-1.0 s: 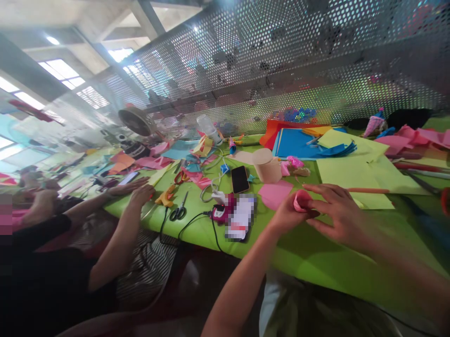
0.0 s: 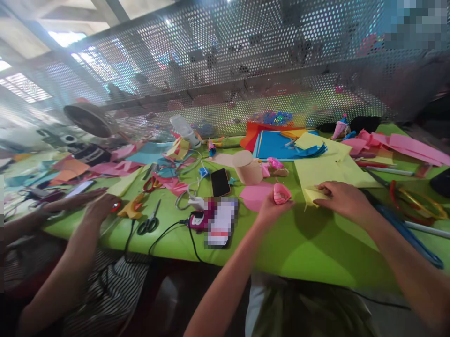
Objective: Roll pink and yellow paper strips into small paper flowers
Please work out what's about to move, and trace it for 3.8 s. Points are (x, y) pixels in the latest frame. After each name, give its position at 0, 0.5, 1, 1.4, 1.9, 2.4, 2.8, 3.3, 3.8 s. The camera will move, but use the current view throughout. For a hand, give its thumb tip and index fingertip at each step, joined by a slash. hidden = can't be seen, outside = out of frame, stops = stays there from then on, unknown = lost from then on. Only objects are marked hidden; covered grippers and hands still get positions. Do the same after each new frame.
pink rolled paper cone: (292, 195) (303, 191) (301, 193) (300, 194) (302, 194) (308, 202) (309, 204) (310, 202) (300, 198)
curled yellow paper piece: (314, 196) (318, 188) (312, 183) (309, 182) (318, 187) (319, 185) (320, 188) (321, 188) (309, 184)
right hand: (316, 199)/(318, 192) (315, 189)/(321, 189) (313, 192)/(315, 189) (311, 195)/(311, 186) (316, 199)/(319, 195) (312, 198)/(314, 194) (312, 204)/(313, 193) (313, 201)/(314, 197) (317, 193)/(307, 188)

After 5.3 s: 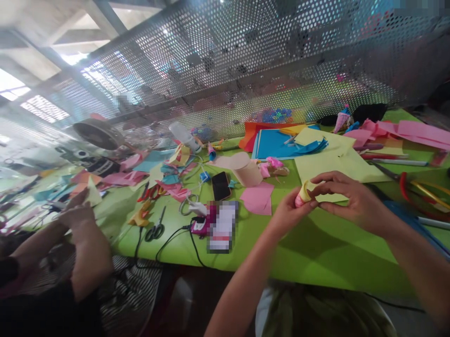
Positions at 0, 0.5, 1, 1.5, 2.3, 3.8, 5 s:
curled yellow paper piece: (305, 192) (311, 191) (309, 197) (310, 196) (309, 197) (306, 222) (310, 197)
left hand: (320, 203)/(315, 197) (331, 220)/(314, 198) (331, 230)/(323, 202) (331, 224)/(320, 199) (325, 221)/(321, 196) (312, 217)/(308, 208) (320, 220)/(304, 197)
right hand: (318, 202)/(311, 196) (309, 201)/(308, 201) (307, 209)/(311, 209) (314, 206)/(309, 200) (313, 206)/(311, 203) (321, 233)/(315, 234) (314, 203)/(319, 202)

